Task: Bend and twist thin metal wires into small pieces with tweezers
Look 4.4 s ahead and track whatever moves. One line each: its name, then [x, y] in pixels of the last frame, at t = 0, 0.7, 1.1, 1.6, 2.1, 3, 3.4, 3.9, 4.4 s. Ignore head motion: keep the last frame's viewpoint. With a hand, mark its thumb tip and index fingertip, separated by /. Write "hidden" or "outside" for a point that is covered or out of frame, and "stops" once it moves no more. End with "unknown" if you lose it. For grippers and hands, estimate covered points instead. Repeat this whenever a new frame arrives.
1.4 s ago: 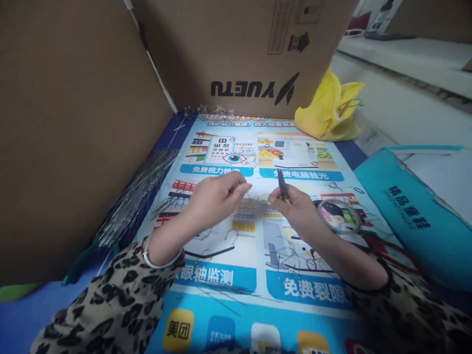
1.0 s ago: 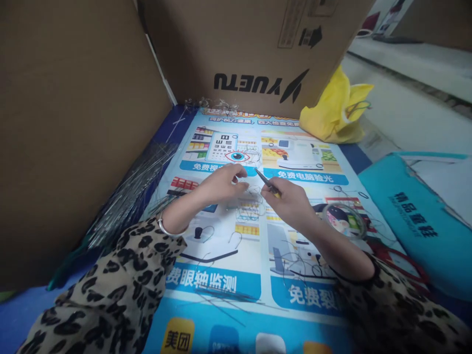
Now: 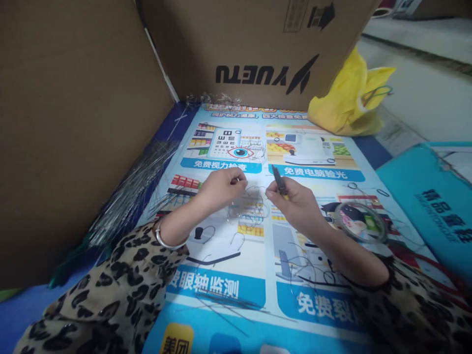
small pliers with yellow handles: [281, 186] [286, 185] [288, 182] [286, 182] [285, 184] [284, 188] [275, 194] [272, 195] [276, 183]
left hand: [244, 183]/[244, 187] [246, 189]/[252, 186] [255, 191]/[255, 182] [258, 194]/[259, 192] [253, 197]/[256, 196] [253, 195]/[255, 194] [254, 195]/[256, 193] [252, 195]/[254, 195] [251, 194]/[253, 196]

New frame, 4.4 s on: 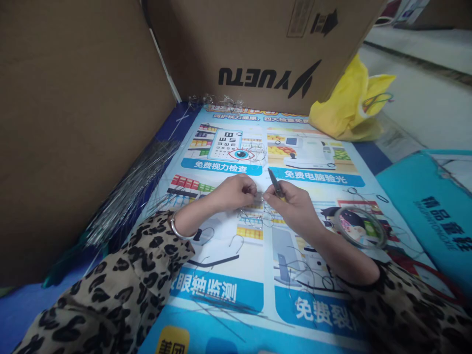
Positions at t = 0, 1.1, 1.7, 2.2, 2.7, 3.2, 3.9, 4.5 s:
small pliers with yellow handles: [277, 186] [281, 185] [287, 179] [284, 181] [269, 179] [263, 192] [278, 193] [275, 194]
bent thin wire piece: [257, 206] [259, 204] [260, 203] [260, 202] [255, 202] [248, 197] [254, 203] [254, 202]
right hand: [267, 196]/[268, 198] [269, 194]/[272, 197] [272, 191]/[275, 193] [270, 194]/[272, 196] [259, 191]/[261, 196] [258, 199]/[249, 197] [290, 191]/[288, 191] [289, 191]/[286, 192]

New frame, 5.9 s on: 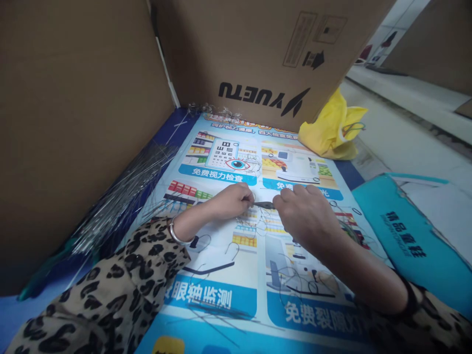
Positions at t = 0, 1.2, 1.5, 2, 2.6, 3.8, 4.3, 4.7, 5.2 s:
right hand: [284, 204]/[283, 209] [284, 206]/[282, 210] [287, 208]/[284, 213] [286, 210]/[283, 213] [270, 211]/[272, 215] stops

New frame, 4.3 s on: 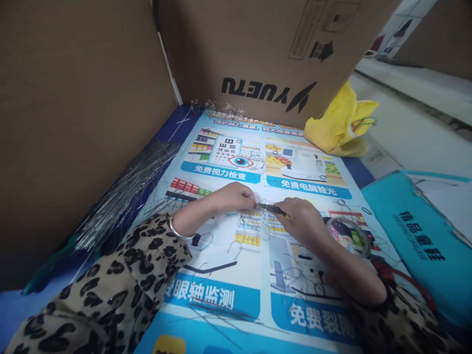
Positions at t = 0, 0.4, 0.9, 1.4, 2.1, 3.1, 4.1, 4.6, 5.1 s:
right hand: [276, 212]/[275, 214] [276, 212]/[276, 212] [276, 211]/[275, 211] [283, 208]/[280, 208] [289, 206]/[282, 203] [288, 206]/[284, 208] [286, 206]/[281, 204] [288, 205]/[286, 206] [289, 206]/[285, 207]

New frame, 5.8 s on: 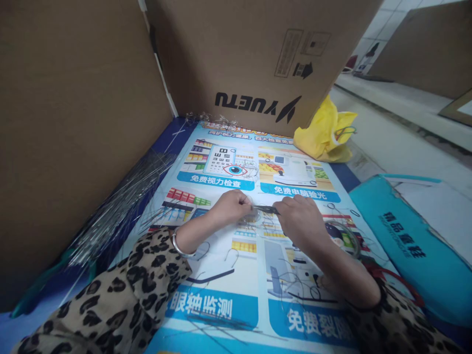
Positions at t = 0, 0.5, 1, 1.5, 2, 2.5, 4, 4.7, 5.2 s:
small pliers with yellow handles: [271, 209] [277, 216] [278, 212] [280, 211] [281, 211] [280, 211] [279, 212] [283, 206] [283, 208]
right hand: [282, 210]/[279, 213] [284, 217]/[282, 219] [278, 213]/[281, 217] [276, 212]/[280, 219] [277, 212]/[282, 218] [277, 213]/[281, 218] [276, 212]/[275, 215] [280, 210]/[286, 212] [274, 209]/[273, 204]

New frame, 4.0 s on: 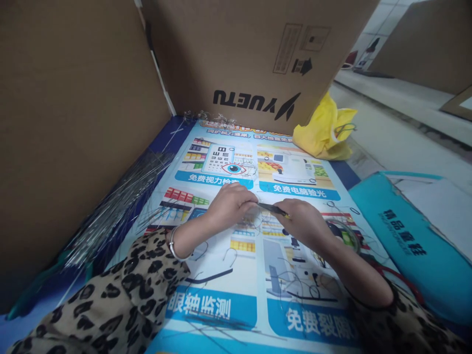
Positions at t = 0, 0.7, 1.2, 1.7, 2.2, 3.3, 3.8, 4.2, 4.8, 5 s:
small pliers with yellow handles: [277, 210] [281, 205] [281, 206] [297, 208] stops
bent thin wire piece: [254, 213] [251, 209] [250, 209] [251, 213] [253, 214] [256, 217] [256, 220] [257, 222] [256, 225] [258, 226]
left hand: [254, 203]/[257, 205] [250, 195]/[248, 199] [248, 196]/[247, 200] [249, 199]/[251, 201] [252, 199]/[256, 202] [257, 206]/[257, 210] [256, 206]/[255, 211] [255, 207]/[255, 211] [252, 215]/[253, 217] [252, 217]/[254, 219]
right hand: [275, 211]/[274, 214] [279, 208]/[285, 210] [272, 208]/[272, 203] [260, 212]/[256, 209] [261, 210]/[254, 211] [260, 212]/[263, 214] [261, 219]/[262, 220] [266, 216]/[263, 216] [264, 216]/[262, 217] [265, 218]/[264, 220]

